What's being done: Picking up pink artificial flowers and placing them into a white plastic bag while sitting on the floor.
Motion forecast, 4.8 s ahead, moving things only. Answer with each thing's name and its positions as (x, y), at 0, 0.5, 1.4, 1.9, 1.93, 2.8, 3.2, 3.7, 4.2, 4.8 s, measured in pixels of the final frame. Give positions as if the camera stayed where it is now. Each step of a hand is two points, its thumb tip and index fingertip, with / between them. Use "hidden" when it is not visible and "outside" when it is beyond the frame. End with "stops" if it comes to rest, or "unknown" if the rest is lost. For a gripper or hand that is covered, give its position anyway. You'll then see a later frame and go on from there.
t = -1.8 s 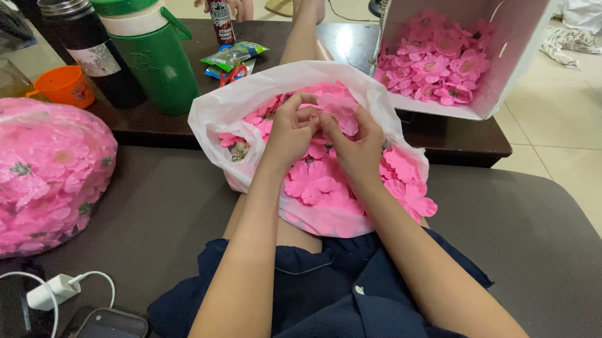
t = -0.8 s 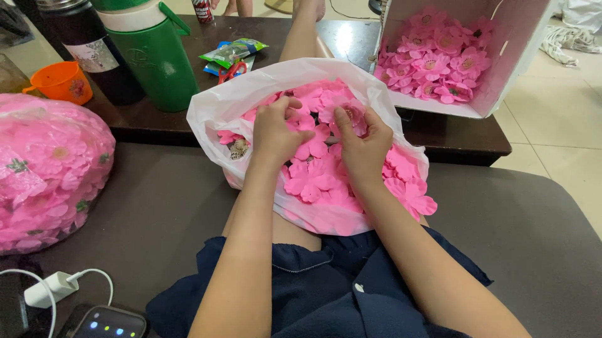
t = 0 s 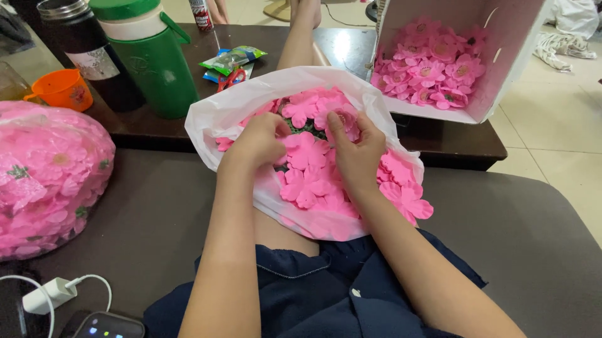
pink artificial flower with tan center: (347, 124) (343, 122) (350, 119) (355, 119) (355, 119) (351, 118) (349, 119) (345, 121) (334, 119) (332, 119)
flat light pink petal layer: (305, 150) (305, 150) (321, 138) (321, 133) (319, 132) (317, 128) (314, 127) (309, 125) (267, 109) (288, 112)
left hand: (278, 153)/(287, 135) (291, 142)/(307, 113) (326, 119)/(322, 104) (306, 131)/(306, 120) (304, 129)/(305, 119) (311, 130)/(308, 119) (305, 121)/(307, 116) (286, 113)/(291, 127) (257, 114)/(258, 107) (277, 136)/(286, 104)
right hand: (329, 114)/(333, 120) (326, 112)/(332, 118) (332, 128)/(351, 106) (341, 114)/(351, 108) (340, 113)/(350, 107) (324, 129)/(351, 103) (320, 129)/(351, 105) (315, 131)/(347, 103) (310, 125)/(335, 103) (319, 120)/(325, 109)

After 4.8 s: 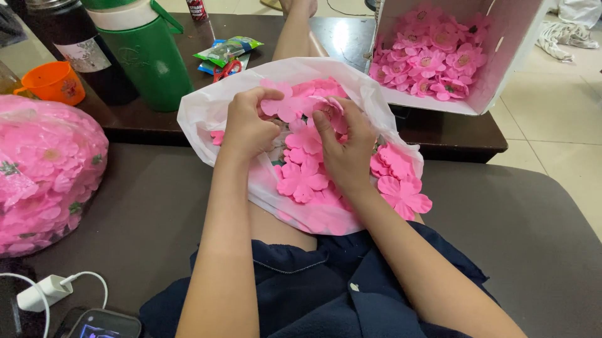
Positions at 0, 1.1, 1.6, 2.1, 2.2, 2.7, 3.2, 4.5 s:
pink artificial flower with tan center: (329, 110) (301, 127) (304, 125) (307, 117) (305, 116) (264, 100) (265, 108) (300, 117)
left hand: (273, 128)/(282, 95) (300, 108)/(297, 104) (303, 112)/(302, 104) (283, 86)/(296, 115) (303, 102)/(299, 114) (267, 97)/(258, 102) (270, 103)/(260, 107) (299, 122)/(294, 115)
right hand: (315, 110)/(321, 99) (296, 124)/(302, 115) (300, 122)/(308, 115) (315, 114)/(332, 111) (319, 111)/(333, 109) (324, 103)/(326, 101) (304, 127)/(300, 120) (307, 117)/(308, 108)

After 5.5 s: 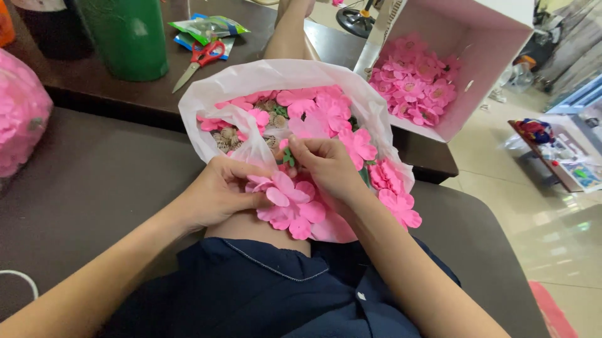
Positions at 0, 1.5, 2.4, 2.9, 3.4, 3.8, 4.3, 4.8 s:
pink artificial flower with tan center: (280, 190) (349, 162) (353, 139) (353, 142) (347, 141) (348, 140) (355, 137) (347, 141)
small green plastic flower base: (288, 158) hidden hidden hidden hidden hidden hidden (359, 132)
left hand: (275, 203)/(282, 177) (350, 171)/(343, 154) (359, 144)/(346, 138) (362, 139)/(323, 130) (359, 137)/(331, 130) (361, 136)/(326, 137) (357, 143)/(351, 133) (348, 153)/(346, 139)
right hand: (291, 136)/(286, 160) (351, 133)/(345, 146) (358, 137)/(355, 134) (363, 139)/(359, 134) (362, 139)/(356, 127) (365, 138)/(360, 129) (366, 135)/(361, 128) (367, 132)/(360, 127)

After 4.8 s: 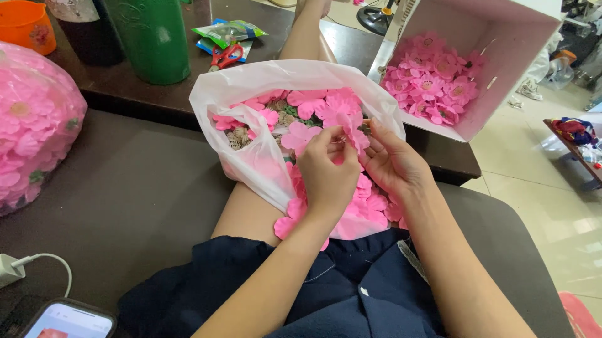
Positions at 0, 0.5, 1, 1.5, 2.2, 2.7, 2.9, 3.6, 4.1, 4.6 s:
pink artificial flower with tan center: (354, 133) (356, 137) (359, 140) (358, 143) (362, 141) (360, 141) (365, 143) (370, 145) (363, 142) (364, 142)
left hand: (353, 144)/(352, 131) (350, 143)/(348, 135) (350, 143)/(350, 138) (348, 141)/(349, 134) (351, 143)/(352, 140) (352, 143)/(354, 139) (356, 142)/(359, 134) (362, 150)/(363, 144) (359, 149)/(362, 147) (358, 150)/(363, 151)
right hand: (373, 124)/(367, 120) (362, 128)/(360, 123) (361, 140)/(360, 132) (370, 130)/(362, 127) (366, 132)/(365, 130) (364, 143)/(367, 132) (366, 147)/(370, 135) (372, 149)/(372, 138) (372, 150)/(372, 135) (375, 156)/(376, 139)

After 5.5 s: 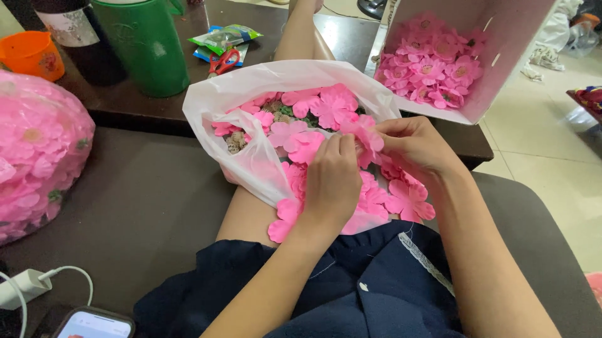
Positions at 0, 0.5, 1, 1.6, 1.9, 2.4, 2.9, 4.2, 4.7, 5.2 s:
pink artificial flower with tan center: (363, 137) (357, 136) (350, 126) (365, 139) (344, 135) (327, 132) (339, 113) (357, 136) (332, 136) (355, 131)
left hand: (350, 154)/(354, 145) (353, 140)/(346, 152) (344, 131)/(354, 139) (351, 159)/(350, 152) (331, 150)/(333, 152) (323, 141)/(337, 162) (339, 126)/(330, 150) (340, 160)/(343, 155) (331, 141)/(344, 157) (360, 146)/(361, 163)
right hand: (368, 140)/(368, 135) (356, 142)/(355, 132) (353, 125)/(353, 123) (365, 134)/(364, 134) (344, 129)/(344, 132) (334, 132)/(331, 131) (349, 117)/(347, 114) (355, 132)/(356, 135) (339, 135)/(335, 135) (361, 125)/(358, 122)

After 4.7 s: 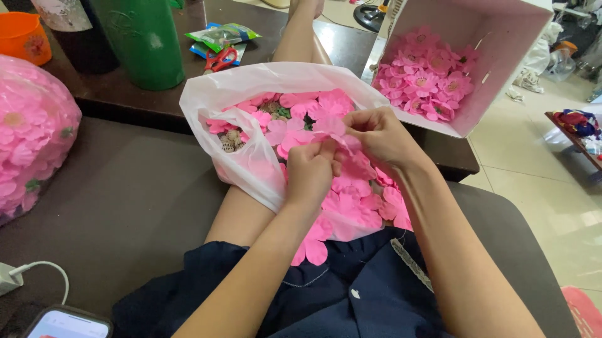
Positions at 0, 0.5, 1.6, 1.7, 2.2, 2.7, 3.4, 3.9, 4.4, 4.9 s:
pink artificial flower with tan center: (335, 136) (358, 132) (360, 140) (359, 139) (356, 139) (345, 146) (348, 146) (355, 142) (349, 146) (353, 142)
left hand: (333, 141)/(346, 158) (364, 147)/(363, 164) (359, 152)/(342, 160) (357, 155)/(342, 161) (351, 156)/(342, 165) (342, 156)/(346, 176) (340, 150)/(355, 161) (342, 138)/(356, 161) (353, 155)/(338, 162) (354, 147)/(337, 163)
right hand: (341, 136)/(337, 135) (364, 127)/(362, 124) (359, 137)/(358, 140) (359, 134)/(358, 138) (357, 137)/(358, 135) (347, 148)/(345, 141) (345, 142)/(344, 138) (352, 127)/(350, 133) (354, 139)/(355, 143) (354, 149)/(350, 148)

